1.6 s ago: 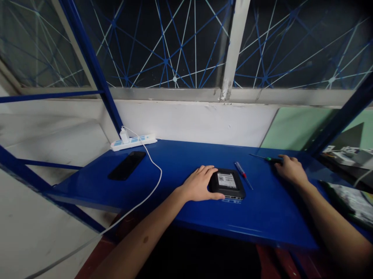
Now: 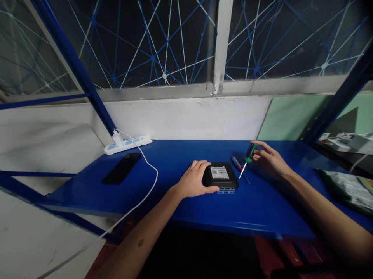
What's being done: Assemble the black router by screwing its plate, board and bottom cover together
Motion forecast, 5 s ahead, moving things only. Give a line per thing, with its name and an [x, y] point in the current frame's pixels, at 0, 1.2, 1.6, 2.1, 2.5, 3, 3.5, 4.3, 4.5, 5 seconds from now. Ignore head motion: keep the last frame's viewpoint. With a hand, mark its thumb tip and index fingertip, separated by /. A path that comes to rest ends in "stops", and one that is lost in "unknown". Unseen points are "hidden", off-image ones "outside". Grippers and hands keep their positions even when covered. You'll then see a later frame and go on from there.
green and black screwdriver: [249, 157] [274, 180] [277, 193] [275, 187] [271, 185] [268, 179] [265, 177] [273, 186] [271, 188] [267, 183]
left hand: [220, 191]/[212, 164] [221, 191]/[214, 164] [220, 191]/[214, 164] [220, 191]/[214, 164] [221, 191]/[214, 164] [221, 193]/[209, 158] stops
right hand: [253, 150]/[251, 142] [286, 185]/[288, 176] [290, 206]/[284, 194] [287, 197]/[277, 185] [283, 193]/[271, 183] [279, 184]/[266, 177] [274, 179]/[264, 173] [283, 190]/[282, 186] [282, 197]/[280, 192] [277, 188]/[270, 184]

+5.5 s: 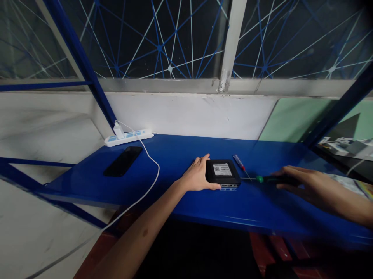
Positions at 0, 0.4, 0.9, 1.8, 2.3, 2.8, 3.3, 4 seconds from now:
green and black screwdriver: [268, 180] [277, 163] [263, 157] stops
right hand: [281, 186]/[275, 179] [282, 168]/[286, 165] [263, 159]/[271, 157] [222, 155]/[228, 162] [213, 150]/[225, 163] [229, 177]/[225, 160] [232, 189]/[227, 156] [233, 188]/[228, 152]

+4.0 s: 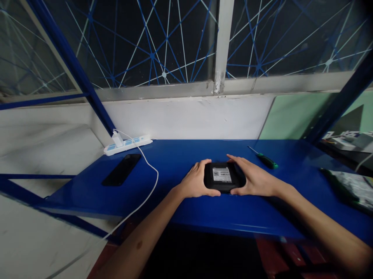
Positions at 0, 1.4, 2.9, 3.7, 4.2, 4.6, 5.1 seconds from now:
black router bottom cover with label and metal plate: [223, 175] [223, 176] [227, 166] [225, 171] [225, 170] [218, 161] [219, 160]
black router shell with green circuit board: [224, 189] [224, 190] [187, 177] [174, 172] stops
left hand: [220, 197]/[211, 161] [220, 198]/[211, 161] [180, 192]/[179, 157] [225, 192]/[228, 159] [225, 189]/[231, 155] [224, 179]/[224, 145] [225, 179]/[216, 146]
right hand: [233, 192]/[227, 155] [232, 192]/[226, 160] [233, 181]/[232, 153] [231, 188]/[228, 155] [233, 190]/[231, 148] [227, 185]/[225, 144] [222, 186]/[223, 146]

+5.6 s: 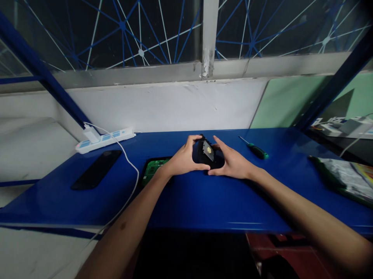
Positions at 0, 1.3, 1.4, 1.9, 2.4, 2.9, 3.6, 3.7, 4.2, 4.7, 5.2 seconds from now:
small red and clear screwdriver: [233, 156] [233, 156] [233, 156] [233, 156] [234, 152] [230, 154] [221, 161] [220, 161] hidden [213, 165] [215, 167]
black router bottom cover with label and metal plate: [209, 151] [209, 152] [208, 154] [215, 182] stops
left hand: [210, 169]/[202, 138] [203, 166]/[200, 138] [202, 171]/[202, 138] [209, 206]/[206, 159] [216, 210]/[207, 165] [216, 205]/[207, 166] stops
right hand: [210, 175]/[214, 135] [214, 171]/[215, 133] [215, 175]/[214, 135] [221, 152]/[220, 146] [226, 150]/[224, 143] [227, 147]/[226, 132] [225, 151]/[227, 140] [225, 150]/[228, 140] [226, 150]/[223, 141] [225, 150]/[226, 142] [226, 150]/[223, 139]

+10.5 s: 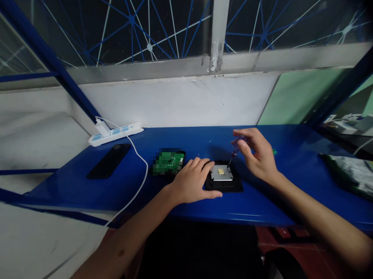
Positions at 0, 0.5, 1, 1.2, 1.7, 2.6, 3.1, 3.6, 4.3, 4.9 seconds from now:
left hand: [223, 197]/[216, 163] [222, 197]/[215, 163] [223, 197]/[214, 163] [223, 197]/[215, 163] [223, 197]/[215, 163] [223, 197]/[215, 163] [223, 197]/[215, 163] [223, 197]/[215, 163] [226, 188]/[219, 162] [215, 174]/[210, 163]
right hand: [238, 142]/[233, 132] [241, 141]/[234, 132] [235, 144]/[232, 134] [242, 140]/[234, 130] [241, 140]/[235, 130] [236, 142]/[233, 131] [237, 142]/[233, 130] [245, 139]/[244, 125] [237, 141]/[237, 133] [240, 140]/[243, 128]

